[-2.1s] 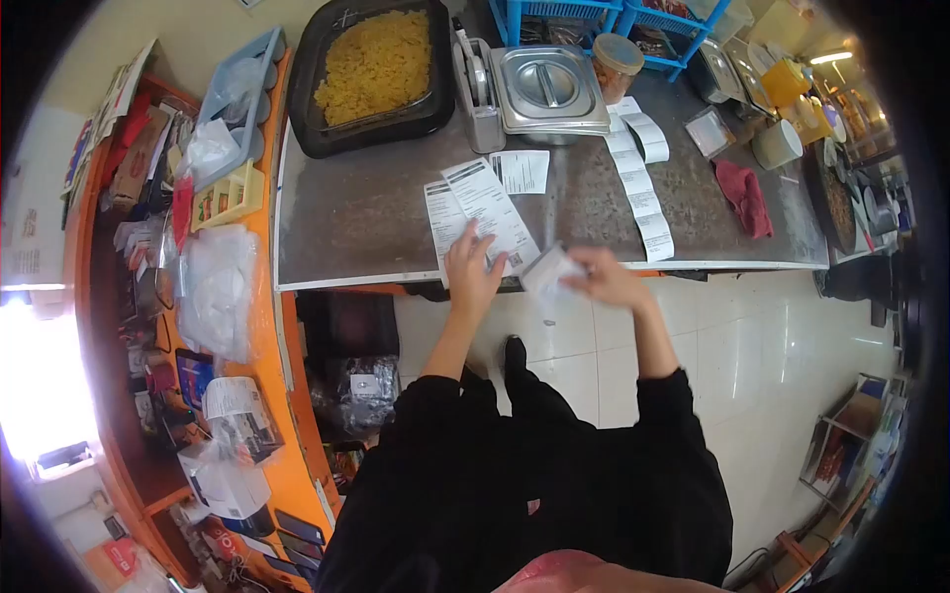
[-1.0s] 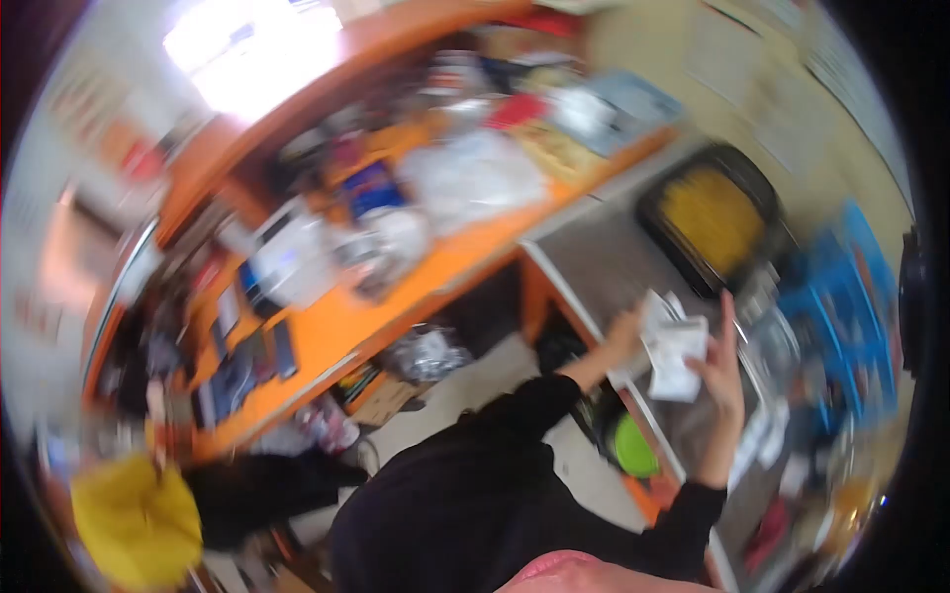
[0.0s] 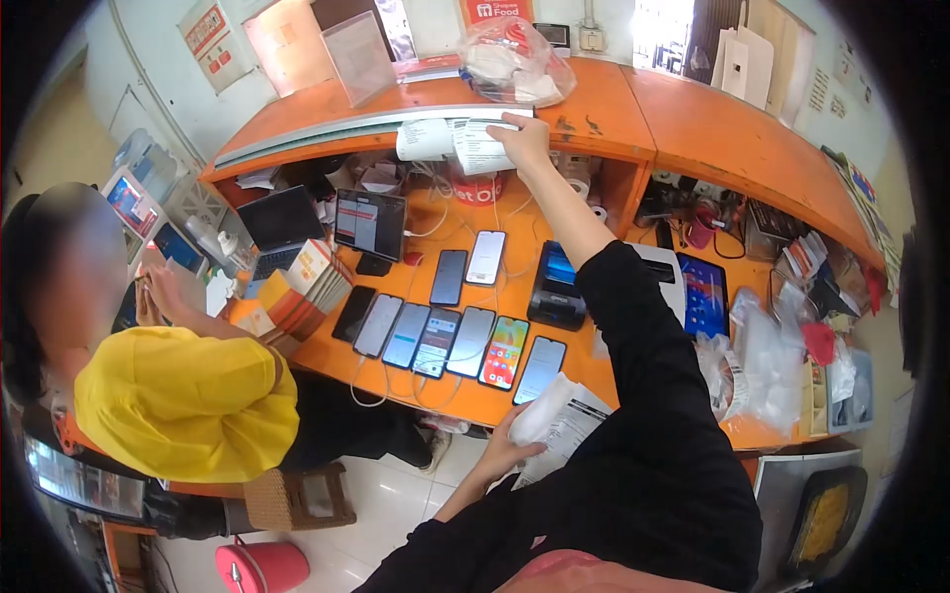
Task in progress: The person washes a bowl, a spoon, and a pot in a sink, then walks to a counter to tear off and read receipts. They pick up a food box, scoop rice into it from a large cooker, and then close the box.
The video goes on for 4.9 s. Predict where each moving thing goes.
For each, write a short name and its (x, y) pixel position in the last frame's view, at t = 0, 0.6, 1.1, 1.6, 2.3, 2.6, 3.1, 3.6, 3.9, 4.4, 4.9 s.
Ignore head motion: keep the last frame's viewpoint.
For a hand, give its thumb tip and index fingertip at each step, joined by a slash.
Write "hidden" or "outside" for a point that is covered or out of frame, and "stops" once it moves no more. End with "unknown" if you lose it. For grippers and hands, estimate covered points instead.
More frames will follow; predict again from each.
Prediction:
small white receipt slip: (484, 157) (476, 154) (465, 162) (467, 160) hidden hidden hidden hidden hidden hidden hidden
long receipt with black header: (572, 430) (530, 417) (519, 417) (504, 353) (722, 543) outside hidden hidden hidden hidden hidden
curled receipt with QR code: (540, 411) (504, 389) (489, 391) (470, 344) (704, 494) outside outside hidden hidden hidden hidden
left hand: (547, 448)/(534, 406) (513, 428)/(500, 382) (500, 429)/(487, 383) (494, 368)/(470, 338) (691, 525)/(705, 483) outside outside unknown
right hand: (487, 131)/(498, 115) (495, 125)/(504, 114) (466, 141)/(474, 135) (481, 142)/(493, 130) (727, 561)/(727, 554) outside unknown

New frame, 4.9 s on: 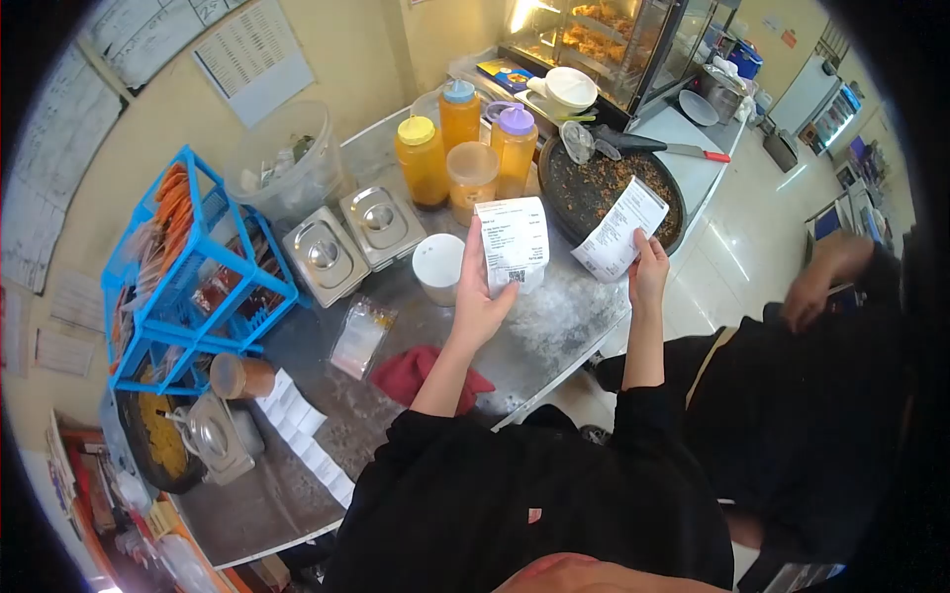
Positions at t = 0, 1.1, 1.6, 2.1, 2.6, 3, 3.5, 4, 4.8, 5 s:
long receipt with black header: (620, 230) outside outside outside outside outside outside outside outside hidden
curled receipt with QR code: (512, 243) (644, 79) (647, 57) (646, 54) (645, 51) (643, 48) (649, 43) hidden hidden hidden
left hand: (514, 287)/(477, 221) (646, 105)/(620, 56) (651, 85)/(625, 37) (649, 82)/(624, 36) (648, 79)/(624, 32) (645, 76)/(621, 29) (651, 69)/(626, 21) (686, 70)/(651, 14) (582, 147)/(542, 118) (569, 186)/(534, 160)
right hand: (640, 233)/(634, 229) outside outside outside outside outside outside outside outside outside

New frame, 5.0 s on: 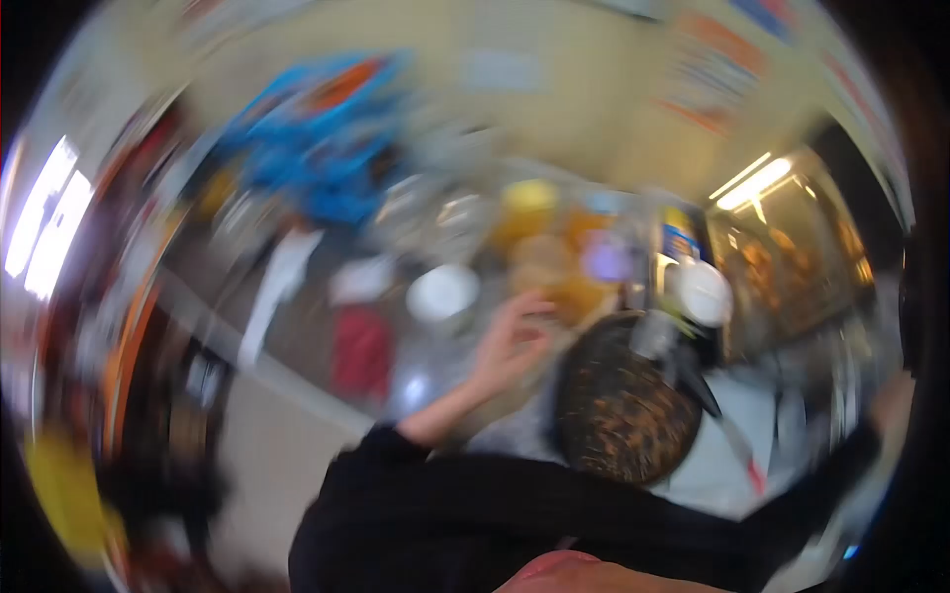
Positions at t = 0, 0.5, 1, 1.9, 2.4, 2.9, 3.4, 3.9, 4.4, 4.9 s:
red paper food box: hidden hidden hidden hidden hidden hidden (719, 425) (719, 425) (708, 398) (705, 400)
left hand: (544, 344)/(540, 297) (374, 446)/(350, 423) (395, 440)/(388, 414) outside outside outside outside/(701, 590) (730, 497)/(728, 497) (712, 395)/(706, 389) (707, 396)/(702, 392)

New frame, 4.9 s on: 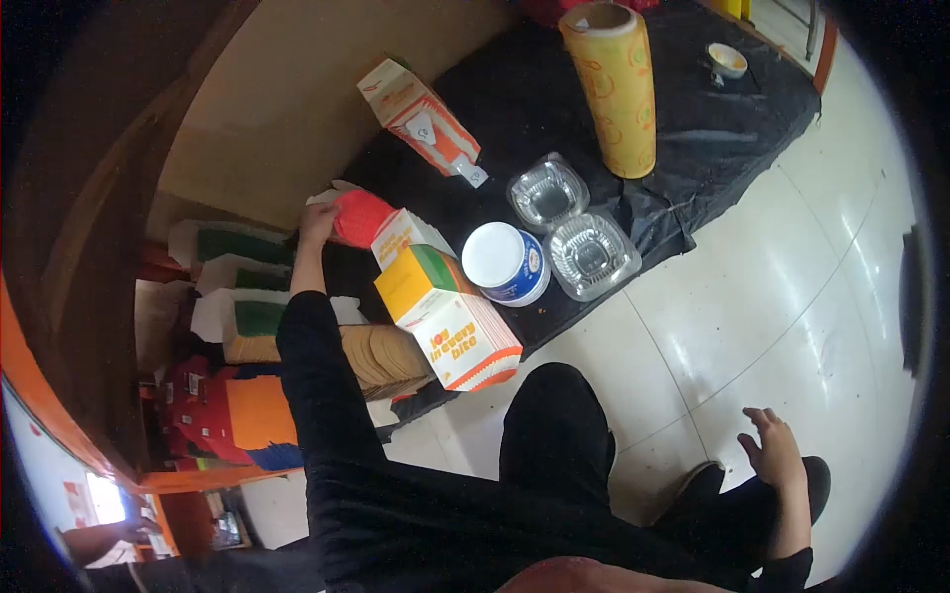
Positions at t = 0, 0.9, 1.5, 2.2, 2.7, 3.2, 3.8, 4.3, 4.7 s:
red paper food box: (344, 212) (189, 153) hidden hidden hidden hidden hidden hidden hidden
left hand: (339, 204)/(336, 207) (280, 169)/(275, 162) (637, 544)/(679, 542) (578, 475)/(582, 442) unknown
right hand: (746, 440)/(751, 414) (724, 439)/(745, 369) unknown

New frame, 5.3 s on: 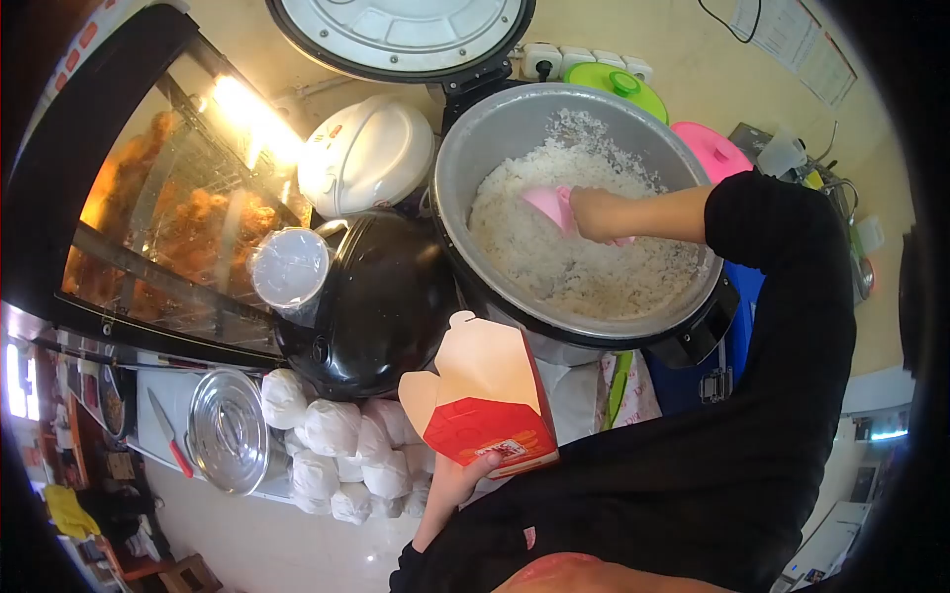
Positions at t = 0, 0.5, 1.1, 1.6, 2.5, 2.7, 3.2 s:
red paper food box: (479, 403) (460, 413) (442, 420) (440, 428) (515, 386) (508, 403) (488, 447)
pink rice scoop: (558, 209) (542, 266) (544, 259) (542, 258) (669, 230) (600, 312) (544, 392)
left hand: (498, 455)/(483, 417) (480, 474)/(468, 436) (463, 483)/(452, 446) (459, 490)/(449, 449) (537, 442)/(430, 382) (537, 461)/(447, 392) (538, 468)/(443, 407)
right hand: (594, 224)/(577, 216) (557, 272)/(571, 267) (578, 267)/(593, 271) (568, 256)/(589, 270) (754, 266)/(739, 301) (697, 358)/(711, 371) (638, 446)/(647, 424)

